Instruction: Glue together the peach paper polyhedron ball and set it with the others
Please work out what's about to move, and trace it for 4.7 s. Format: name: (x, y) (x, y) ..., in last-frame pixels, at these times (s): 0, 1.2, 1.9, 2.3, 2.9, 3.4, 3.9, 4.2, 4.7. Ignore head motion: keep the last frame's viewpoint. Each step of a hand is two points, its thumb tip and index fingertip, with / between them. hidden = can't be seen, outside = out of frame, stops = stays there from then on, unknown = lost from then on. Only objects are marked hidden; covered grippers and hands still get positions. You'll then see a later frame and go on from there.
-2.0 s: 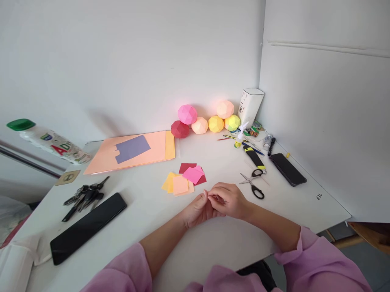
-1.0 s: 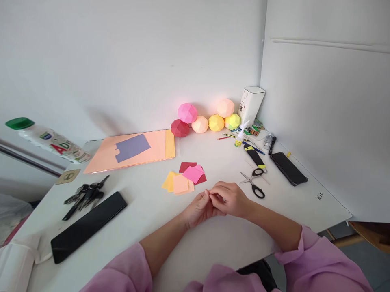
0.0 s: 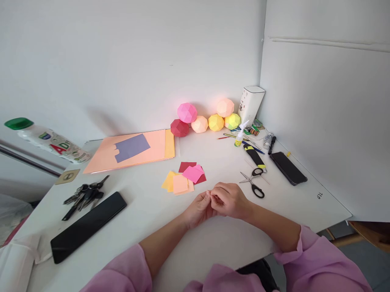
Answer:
left hand: (211, 189)/(221, 201) (209, 188)/(224, 201) (207, 188)/(223, 201) (211, 190)/(211, 193) (213, 192)/(214, 198) (215, 193)/(216, 197) (214, 200)/(211, 205) (213, 202)/(212, 206) (213, 198)/(214, 201)
right hand: (214, 193)/(218, 203) (214, 194)/(214, 199) (214, 191)/(214, 196) (214, 188)/(209, 193) (214, 195)/(213, 196) (215, 191)/(214, 192) (213, 196)/(214, 198) stops

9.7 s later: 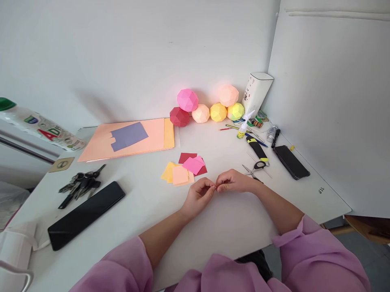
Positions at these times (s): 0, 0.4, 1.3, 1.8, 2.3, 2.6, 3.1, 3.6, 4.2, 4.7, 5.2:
right hand: (217, 191)/(219, 192) (215, 187)/(219, 190) (215, 186)/(219, 190) (214, 184)/(218, 194) (214, 186)/(217, 196) (214, 185)/(217, 196) (214, 183)/(216, 195) (215, 183)/(216, 195) (213, 184)/(216, 195) (214, 188)/(217, 195) (214, 187)/(217, 195)

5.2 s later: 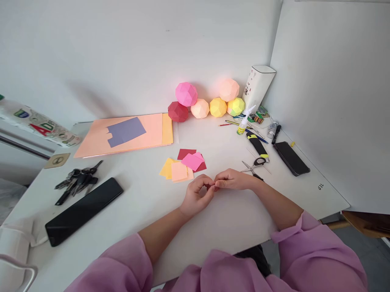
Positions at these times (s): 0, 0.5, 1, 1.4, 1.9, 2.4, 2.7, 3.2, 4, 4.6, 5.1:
small peach paper piece: (215, 185) (215, 187) (216, 188) (216, 188) (217, 190) (217, 190) (217, 190) (219, 193) (218, 189) stops
left hand: (214, 187)/(215, 188) (213, 188)/(213, 191) (214, 189)/(215, 191) (214, 189)/(214, 192) (214, 190)/(215, 191) (214, 191)/(217, 194) (213, 192)/(216, 194) (216, 193)/(220, 195) (214, 190)/(215, 195) stops
right hand: (214, 184)/(216, 191) (214, 187)/(215, 191) (216, 186)/(215, 189) (215, 188)/(216, 188) (217, 189)/(217, 189) (216, 191)/(217, 188) (216, 192)/(217, 189) (218, 195)/(219, 188) (219, 196)/(219, 188) (219, 190)/(220, 187) (218, 190)/(219, 187)

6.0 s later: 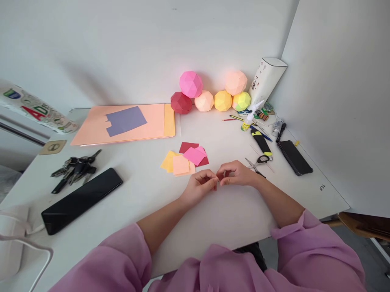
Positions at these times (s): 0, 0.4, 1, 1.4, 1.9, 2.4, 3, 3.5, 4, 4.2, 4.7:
small peach paper piece: (218, 180) (218, 179) (218, 183) (216, 183) (215, 180) (217, 182) (216, 179) (219, 177) (216, 175) (215, 172) (213, 171)
left hand: (219, 179)/(216, 185) (221, 180)/(218, 185) (223, 184)/(218, 187) (221, 183)/(217, 188) (217, 180)/(216, 186) (218, 184)/(218, 185) (215, 172)/(218, 178) (221, 178)/(221, 175) (217, 175)/(214, 182) (216, 173)/(214, 182) (215, 171)/(216, 176)
right hand: (219, 184)/(217, 181) (219, 183)/(217, 179) (220, 185)/(220, 185) (218, 183)/(221, 187) (219, 181)/(215, 185) (218, 182)/(221, 187) (221, 179)/(220, 185) (221, 176)/(224, 181) (218, 177)/(215, 180) (221, 173)/(215, 177) (220, 175)/(212, 174)

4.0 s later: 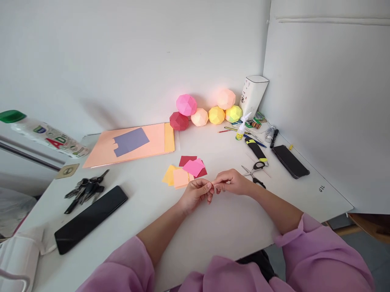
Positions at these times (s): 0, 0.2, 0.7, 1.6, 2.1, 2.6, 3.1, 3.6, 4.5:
right hand: (215, 186)/(212, 189) (216, 182)/(212, 187) (216, 183)/(209, 184) (216, 183)/(208, 182) (216, 181)/(207, 180) (215, 186)/(206, 184) (217, 181)/(207, 177) (217, 181)/(206, 180) (216, 182)/(206, 180)

